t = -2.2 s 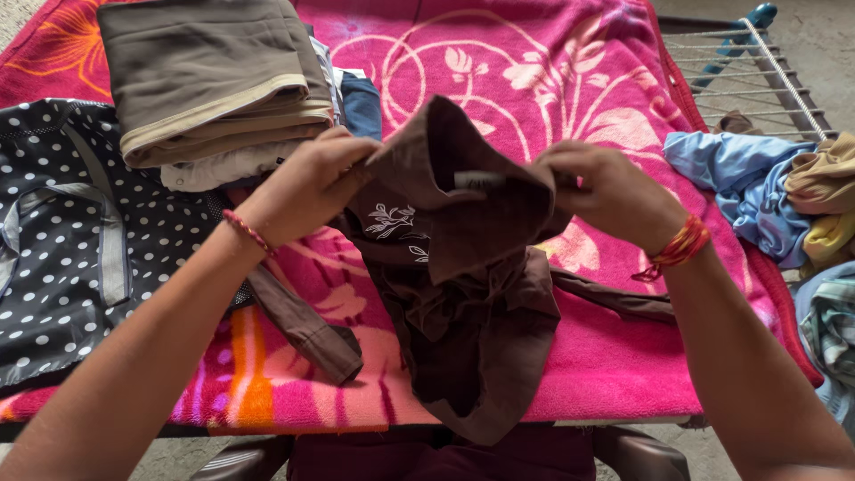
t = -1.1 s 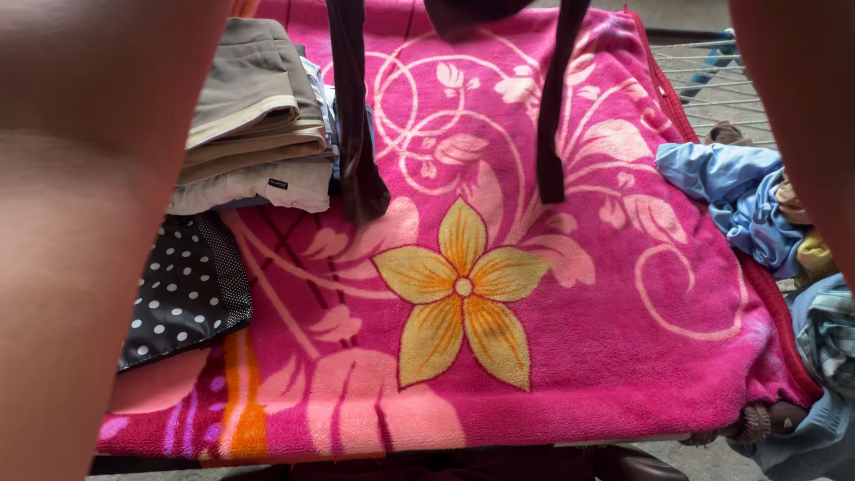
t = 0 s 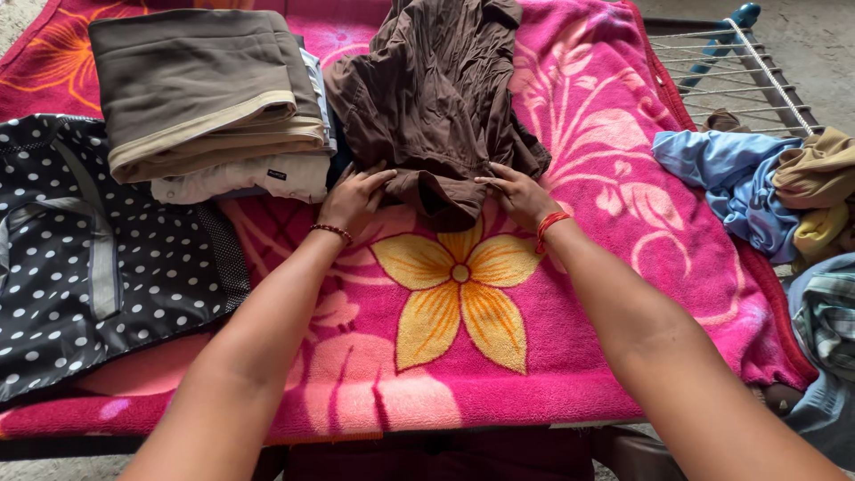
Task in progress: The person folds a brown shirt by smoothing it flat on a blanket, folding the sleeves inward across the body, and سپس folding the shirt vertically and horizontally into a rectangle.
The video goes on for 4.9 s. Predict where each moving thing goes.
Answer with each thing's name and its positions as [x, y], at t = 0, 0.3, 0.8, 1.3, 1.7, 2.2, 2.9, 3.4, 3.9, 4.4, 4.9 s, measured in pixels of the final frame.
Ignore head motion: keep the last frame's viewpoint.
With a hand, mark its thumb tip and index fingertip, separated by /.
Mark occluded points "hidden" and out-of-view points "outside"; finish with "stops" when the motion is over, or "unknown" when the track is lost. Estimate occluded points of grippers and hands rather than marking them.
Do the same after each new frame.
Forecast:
brown long-sleeved shirt: [438, 100] [441, 106] [441, 141] [441, 167] [442, 175] [441, 171] [431, 192] [427, 198] [428, 196] [440, 191] [437, 190]
left hand: [383, 188]/[394, 169] [381, 205]/[393, 186] [379, 252]/[392, 229] [375, 298]/[394, 269] [367, 299]/[383, 276] [357, 196]/[339, 187] [325, 245]/[320, 226] [314, 260]/[277, 216] [498, 247]/[485, 207] [499, 259]/[481, 211] [497, 262]/[482, 216]
right hand: [493, 189]/[478, 178] [494, 204]/[477, 191] [497, 248]/[484, 231] [504, 288]/[490, 270] [508, 306]/[492, 275] [480, 346]/[433, 287] [484, 349]/[461, 318] [519, 219]/[514, 208] [513, 178]/[496, 180] [580, 161]/[557, 151] [639, 145]/[631, 140]

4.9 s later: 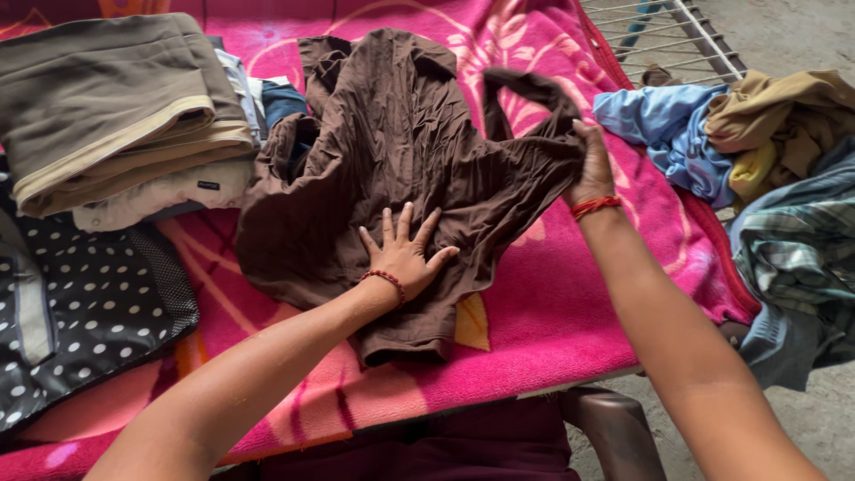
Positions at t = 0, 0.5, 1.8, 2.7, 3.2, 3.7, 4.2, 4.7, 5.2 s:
brown long-sleeved shirt: [387, 187] [393, 189] [399, 188] [398, 185] [399, 184] [403, 188] [402, 186] [403, 194] [398, 203]
left hand: [454, 252]/[436, 208] [455, 256]/[437, 212] [482, 298]/[498, 255] [475, 279]/[492, 265] [488, 277]/[506, 255] [482, 283]/[512, 265] [481, 282]/[513, 259] [504, 294]/[511, 277] [296, 327]/[339, 290]
right hand: [578, 123]/[570, 119] [629, 142]/[637, 124] [642, 143]/[677, 117] [586, 182]/[595, 156] [554, 220]/[551, 207] [571, 212]/[566, 203] [575, 206]/[565, 201] [585, 229]/[579, 218] [473, 319]/[446, 276]

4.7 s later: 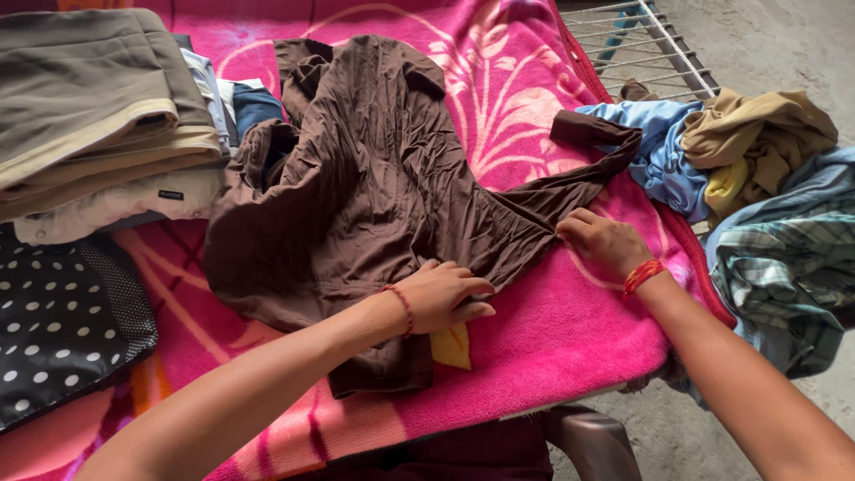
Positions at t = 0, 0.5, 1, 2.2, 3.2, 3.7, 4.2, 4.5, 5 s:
brown long-sleeved shirt: [378, 203] [371, 214] [362, 203] [376, 241] [404, 253] [402, 256] [404, 253] [406, 254] [403, 247]
left hand: [479, 309]/[487, 291] [260, 344]/[308, 304] [270, 331]/[285, 298] [332, 235]/[342, 212] [351, 134]/[325, 93] [331, 85]/[327, 97] [238, 43]/[244, 68] [308, 88]/[255, 55] [251, 69]/[250, 68]
right hand: [563, 241]/[557, 230] [448, 336]/[420, 291] [456, 306]/[439, 290] [405, 240]/[397, 211] [440, 130]/[456, 115] [435, 105]/[450, 91] [507, 89]/[511, 91] [478, 101]/[498, 91] [486, 92]/[502, 82]

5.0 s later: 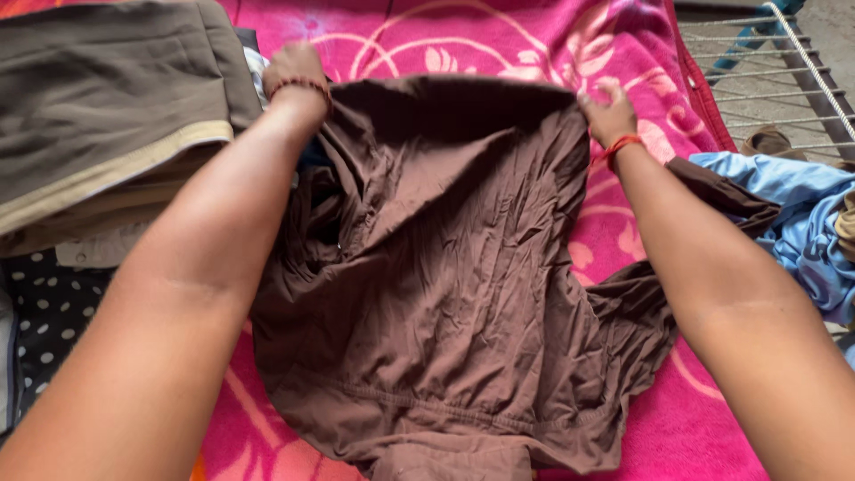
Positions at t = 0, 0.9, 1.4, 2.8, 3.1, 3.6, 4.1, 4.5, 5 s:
brown long-sleeved shirt: [454, 274] [450, 278] [448, 281] [458, 274] [460, 259] [465, 253] [449, 260] [441, 263] [439, 259]
left hand: [303, 61]/[303, 58] [393, 72]/[407, 57] [306, 23]/[322, 13] [331, 68]/[335, 20] [421, 248]/[421, 199] [413, 273]/[389, 214] [417, 291]/[402, 234] [427, 352]/[412, 289] [387, 345]/[347, 280]
right hand: [575, 100]/[595, 87] [509, 136]/[512, 42] [501, 139]/[505, 124] [513, 101]/[548, 52] [440, 286]/[432, 232] [526, 205]/[526, 168] [483, 243]/[484, 193] [430, 346]/[425, 287] [516, 293]/[523, 246]

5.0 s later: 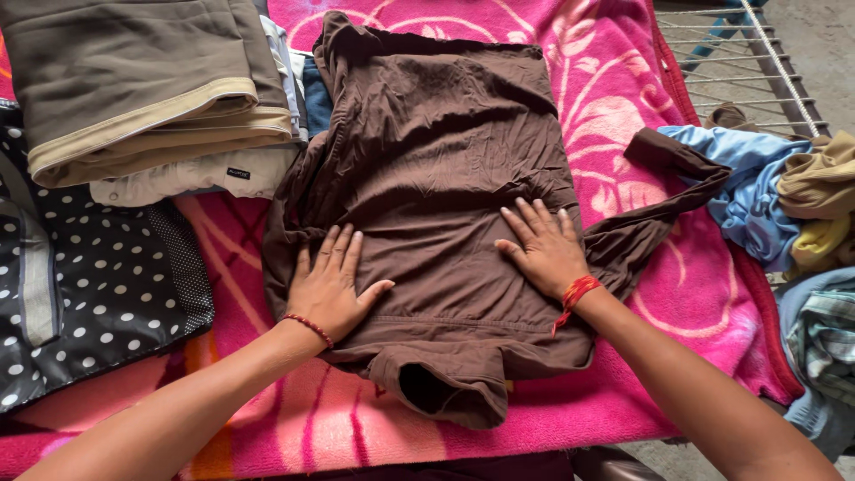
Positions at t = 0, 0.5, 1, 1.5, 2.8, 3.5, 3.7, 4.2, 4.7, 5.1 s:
brown long-sleeved shirt: [436, 214] [436, 215] [432, 216] [447, 240] [447, 250] [447, 243] [449, 242] [449, 241] [453, 244] [455, 236]
left hand: [389, 284]/[356, 229] [354, 343]/[380, 298] [364, 395]/[403, 368] [374, 448]/[410, 396] [311, 229]/[296, 181] [301, 295]/[295, 273] [301, 300]/[301, 280] [296, 306]/[299, 295] [295, 310]/[295, 301] [307, 330]/[306, 299]
right hand: [501, 247]/[507, 208] [553, 256]/[573, 215] [554, 271]/[550, 235] [574, 308]/[562, 262] [301, 109]/[303, 140] [375, 56]/[376, 45] [417, 62]/[419, 70] [522, 63]/[513, 61] [663, 126]/[638, 97] [634, 251]/[651, 217]

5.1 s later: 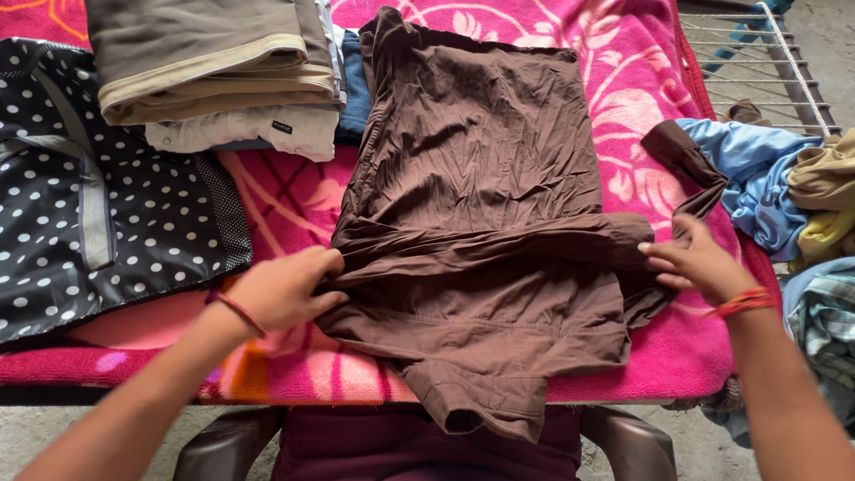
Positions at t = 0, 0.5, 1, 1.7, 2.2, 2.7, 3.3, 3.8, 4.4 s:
left hand: [337, 294]/[337, 266] [377, 229]/[377, 218] [378, 202]/[371, 196] [383, 204]/[375, 200] [383, 199]/[375, 196] [388, 200]/[375, 195] [380, 197]/[370, 189] [371, 200]/[364, 195] [375, 253]/[371, 231]
right hand: [648, 240]/[666, 210] [413, 278]/[407, 248] [379, 291]/[377, 284] [330, 294]/[330, 284] [337, 327]/[328, 315] [327, 314]/[319, 310] [395, 273]/[386, 252] [444, 305]/[428, 292] [571, 243]/[549, 213]

